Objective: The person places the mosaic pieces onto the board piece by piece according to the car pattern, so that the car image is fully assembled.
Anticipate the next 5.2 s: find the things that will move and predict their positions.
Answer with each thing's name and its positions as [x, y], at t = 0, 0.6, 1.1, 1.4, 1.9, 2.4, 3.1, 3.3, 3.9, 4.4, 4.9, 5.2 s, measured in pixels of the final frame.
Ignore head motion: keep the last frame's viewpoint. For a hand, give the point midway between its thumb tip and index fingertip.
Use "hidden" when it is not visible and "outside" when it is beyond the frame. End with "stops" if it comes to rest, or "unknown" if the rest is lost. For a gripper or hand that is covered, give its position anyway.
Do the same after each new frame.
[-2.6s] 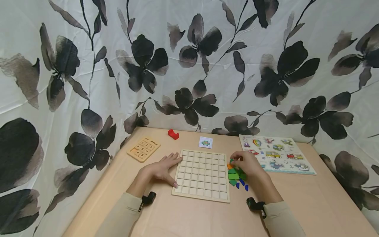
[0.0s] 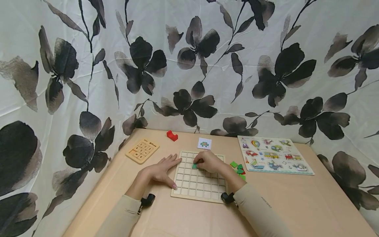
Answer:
light green square mosaic piece: [234, 164] [234, 164] [234, 164] [234, 164] [234, 164] [233, 164] [234, 163] [233, 162] [230, 157] [223, 155] [210, 159] [203, 163]
right hand: [193, 166] [194, 163] [208, 158] [218, 156] [230, 156] [232, 163] [232, 164] [232, 164] [230, 156] [223, 154] [209, 157] [202, 160]

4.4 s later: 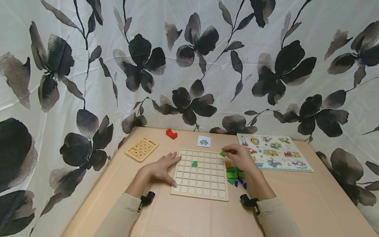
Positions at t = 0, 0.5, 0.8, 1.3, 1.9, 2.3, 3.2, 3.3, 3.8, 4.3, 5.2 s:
light green square mosaic piece: [223, 153] [210, 157] [203, 161] [201, 164] stops
right hand: [222, 153] [208, 155] [202, 159] [199, 162] [198, 163] [197, 163] [198, 163] [198, 163] [206, 159] [218, 158] [229, 156]

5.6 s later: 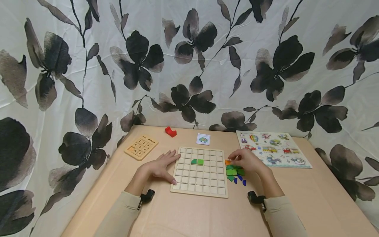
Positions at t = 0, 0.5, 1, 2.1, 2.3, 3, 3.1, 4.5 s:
dark green curved mosaic piece: [232, 164] [230, 165] [230, 165] [223, 155] [220, 156] [208, 159] [207, 160] [206, 162]
right hand: [230, 162] [229, 166] [229, 166] [221, 155] [218, 155] [206, 158] [205, 159] [203, 162]

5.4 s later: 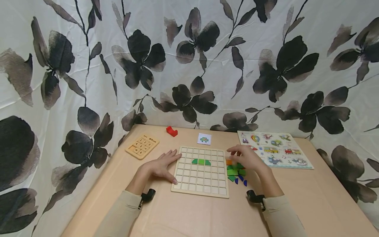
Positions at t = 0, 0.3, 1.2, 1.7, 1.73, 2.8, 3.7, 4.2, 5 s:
dark green curved mosaic piece: [240, 162] [240, 162] [239, 162] [238, 161] [238, 161] [224, 154] [198, 157] [192, 162] [188, 165]
right hand: [228, 155] [234, 158] [239, 161] [237, 162] [237, 162] [222, 154] [198, 158] [190, 162] [187, 167]

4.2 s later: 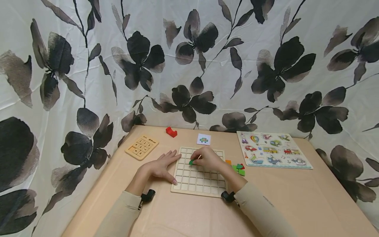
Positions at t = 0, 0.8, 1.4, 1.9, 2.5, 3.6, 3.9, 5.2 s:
right hand: [190, 163] [186, 167] [186, 167] [186, 168] [194, 163] [224, 158] [227, 165] [229, 174]

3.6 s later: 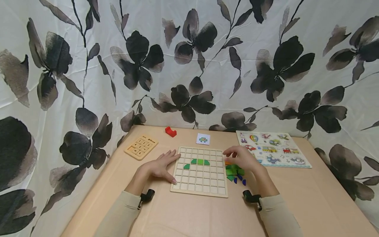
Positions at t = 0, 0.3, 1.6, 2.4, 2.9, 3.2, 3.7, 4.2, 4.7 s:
light green square mosaic piece: [229, 172] [229, 172] [229, 172] [226, 166] [219, 161] [214, 160] [202, 162] [197, 164] [194, 165]
right hand: [224, 158] [226, 164] [228, 173] [224, 167] [217, 160] [212, 160] [202, 162] [195, 164] [191, 164]

